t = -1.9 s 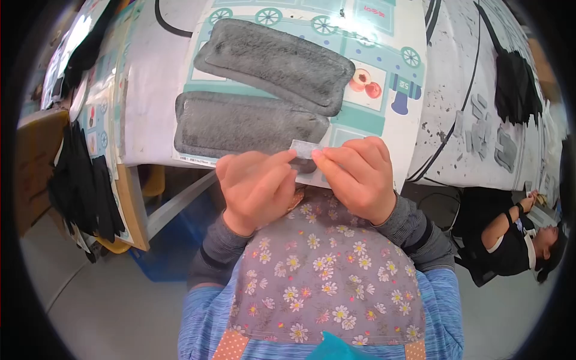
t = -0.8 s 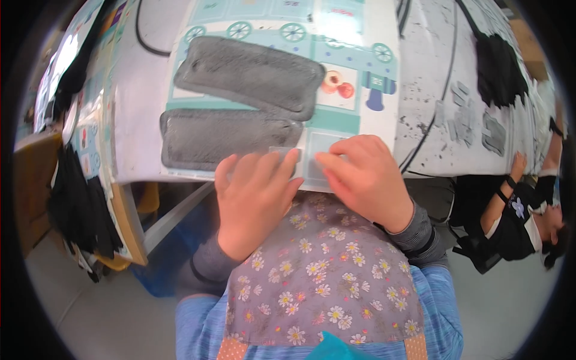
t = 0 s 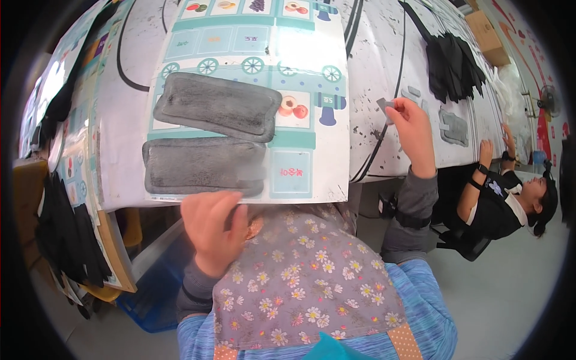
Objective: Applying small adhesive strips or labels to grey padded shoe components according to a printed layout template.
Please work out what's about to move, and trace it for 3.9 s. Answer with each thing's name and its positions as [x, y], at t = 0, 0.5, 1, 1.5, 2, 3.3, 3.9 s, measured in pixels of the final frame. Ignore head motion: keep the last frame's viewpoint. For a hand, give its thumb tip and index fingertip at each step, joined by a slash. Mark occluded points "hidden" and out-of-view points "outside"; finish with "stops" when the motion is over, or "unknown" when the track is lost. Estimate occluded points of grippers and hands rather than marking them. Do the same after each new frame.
small grey adhesive strip: [384, 106] [261, 190] [190, 204] [166, 178] [154, 171] [164, 167] [151, 172]
left hand: [238, 204]/[236, 190] [247, 201]/[243, 190] [180, 200]/[185, 201] [134, 173]/[134, 170] [143, 177]/[142, 173] [166, 184]/[164, 166] [139, 190]/[138, 174]
right hand: [387, 109]/[388, 106] [288, 180]/[276, 168] [210, 216]/[197, 208] [189, 187]/[179, 179] [175, 175]/[163, 168] [194, 175]/[166, 152] [326, 109]/[325, 108]

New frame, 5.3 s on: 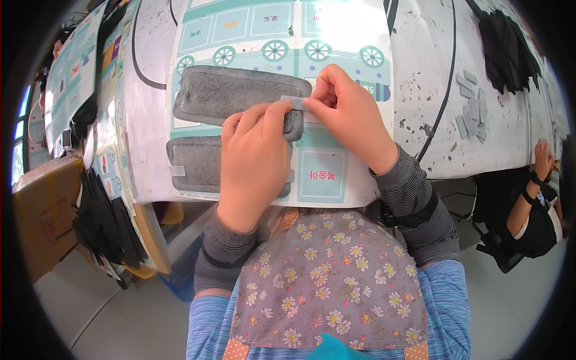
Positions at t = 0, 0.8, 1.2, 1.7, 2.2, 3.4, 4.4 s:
small grey adhesive strip: hidden [461, 123] [456, 122] [230, 49] [187, 79] [188, 81] [191, 84]
left hand: [273, 131]/[288, 103] [286, 132]/[300, 107] [207, 180]/[218, 161] [143, 117]/[148, 105] [175, 95]/[183, 83] [176, 100]/[186, 86] [178, 98]/[191, 81]
right hand: [310, 103]/[323, 95] [464, 121]/[469, 122] [458, 122]/[464, 123] [261, 41]/[268, 16] [193, 72]/[198, 70] [207, 73]/[209, 62] [229, 71]/[217, 76]

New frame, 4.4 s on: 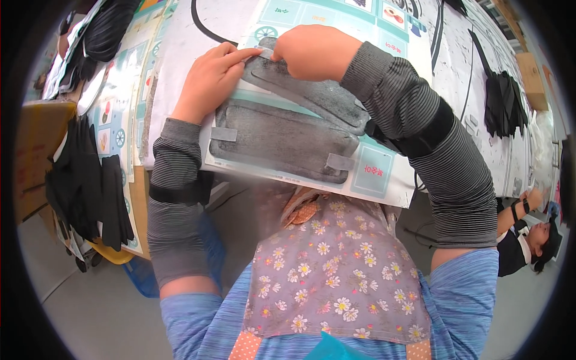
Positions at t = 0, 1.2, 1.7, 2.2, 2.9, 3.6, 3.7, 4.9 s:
grey padded shoe component: [283, 140] [283, 140] [285, 139] [282, 136] [315, 115] [297, 114] [293, 118] [285, 124]
grey padded shoe component: [308, 92] [308, 92] [311, 83] [307, 83] [411, 35] [492, 48] [489, 56] [503, 147]
small grey adhesive strip: hidden [362, 103] [365, 102] [360, 93] [474, 43] [540, 75] [538, 85] hidden
small grey adhesive strip: [266, 53] [277, 53] [278, 53] [269, 58] [367, 23] [460, 30] [466, 32] hidden
left hand: [239, 62]/[257, 52] [341, 188]/[347, 172] [343, 190]/[342, 176] [345, 195]/[344, 180] [351, 194]/[348, 181] [351, 197]/[350, 182] [352, 198]/[352, 182] [344, 197]/[350, 174]
right hand: [303, 57]/[282, 57] [373, 110]/[376, 111] [367, 96]/[375, 84] [356, 95]/[366, 68] [464, 36]/[470, 26] unknown

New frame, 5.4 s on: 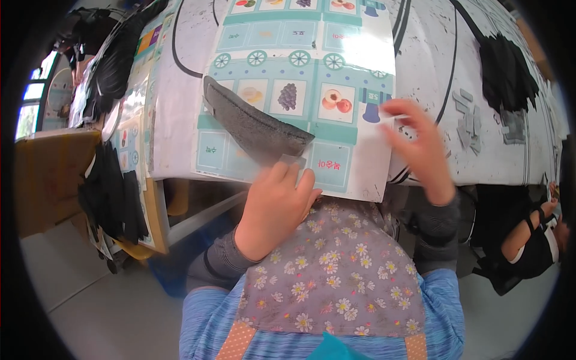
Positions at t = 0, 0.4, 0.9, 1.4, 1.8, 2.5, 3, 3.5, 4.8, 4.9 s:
grey padded shoe component: [255, 128] [258, 127] [268, 119] [268, 121] [271, 126] [319, 117] [504, 156] [503, 189] [468, 147] [465, 146]
small grey adhesive strip: [292, 161] [290, 159] [297, 159] [296, 163] [291, 172] [368, 141] hidden hidden hidden hidden
small grey adhesive strip: hidden [210, 106] [219, 97] [216, 100] [227, 97] [406, 127] [472, 154] [478, 182] [445, 140] [443, 140]
pile of grey adhesive strips: [469, 122] [469, 122] [469, 122] [469, 122] [469, 122] [469, 122] [469, 122] [469, 122] [457, 73] [462, 76]
left hand: [310, 197]/[305, 180] [308, 200]/[302, 182] [259, 185]/[257, 182] [272, 176]/[271, 172] [270, 179]/[265, 173] [275, 185]/[266, 177] [264, 186]/[257, 174] [277, 172]/[279, 152] [451, 93]/[470, 84] [449, 96]/[474, 84]
right hand: [394, 129]/[394, 106] [298, 155]/[284, 111] [320, 155]/[302, 104] [326, 162]/[307, 110] [301, 178]/[315, 121] [363, 141]/[385, 91] [541, 182]/[544, 168] [531, 214]/[535, 205] [498, 161]/[514, 164] [495, 160]/[512, 163]

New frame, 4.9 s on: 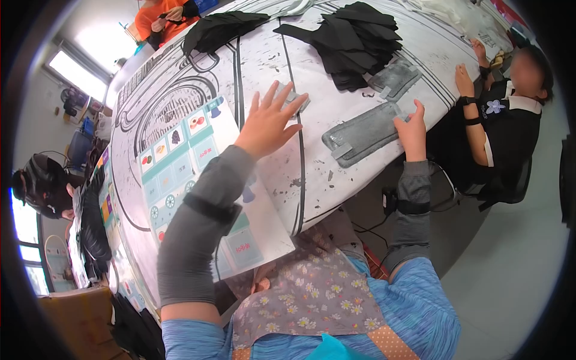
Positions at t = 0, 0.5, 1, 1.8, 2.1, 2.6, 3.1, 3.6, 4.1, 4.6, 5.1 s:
pile of grey adhesive strips: [295, 100] [277, 109] stops
laminated fruit-train sheet: [184, 175] [184, 175] [177, 218] [159, 214] [158, 219] [154, 218] [159, 206] [160, 206] [153, 213] [151, 214] [149, 217]
left hand: [296, 126]/[304, 97] [196, 256]/[191, 239] [175, 273]/[176, 278] [191, 263]/[183, 253] [176, 264]/[170, 256] [172, 263]/[165, 256] [170, 265]/[164, 258] [176, 261]/[169, 257] [174, 262]/[168, 257] stops
right hand: [395, 119]/[413, 102] [348, 170]/[345, 166] [280, 210]/[274, 198] [250, 213]/[257, 217] [259, 206]/[272, 216] [258, 214]/[265, 218] [255, 242]/[259, 240] [247, 256]/[249, 256] [249, 252]/[238, 247] [246, 255]/[240, 252] [245, 256]/[239, 254]

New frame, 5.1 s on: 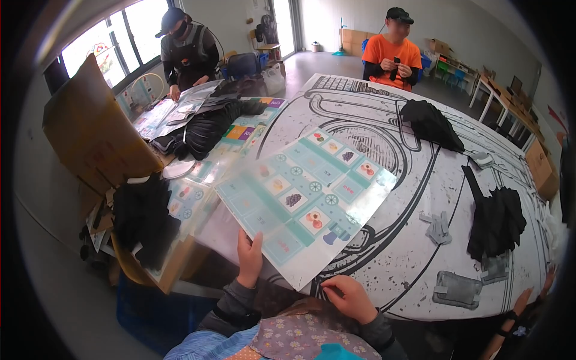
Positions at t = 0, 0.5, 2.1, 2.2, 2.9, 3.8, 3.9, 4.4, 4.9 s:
laminated fruit-train sheet: [308, 196] [308, 196] [182, 156] [182, 152] [210, 115] [227, 118] stops
laminated sheet with grey pads: hidden hidden [311, 122] [311, 122] [311, 122] [328, 164] [331, 177] [342, 225] [347, 241]
left hand: [259, 234]/[255, 220] [262, 233]/[257, 221] [151, 205]/[146, 195] [153, 199]/[148, 189] [170, 139]/[179, 139] [329, 235]/[330, 211] [332, 257]/[335, 231] [365, 327]/[385, 305] [318, 314]/[334, 311]
right hand: [327, 291]/[325, 285] [326, 292]/[326, 286] [329, 289]/[327, 285] [329, 289]/[327, 284] [330, 290]/[328, 285] [332, 286]/[330, 280] [339, 284]/[338, 279] [418, 247]/[420, 247] [445, 229]/[447, 227]

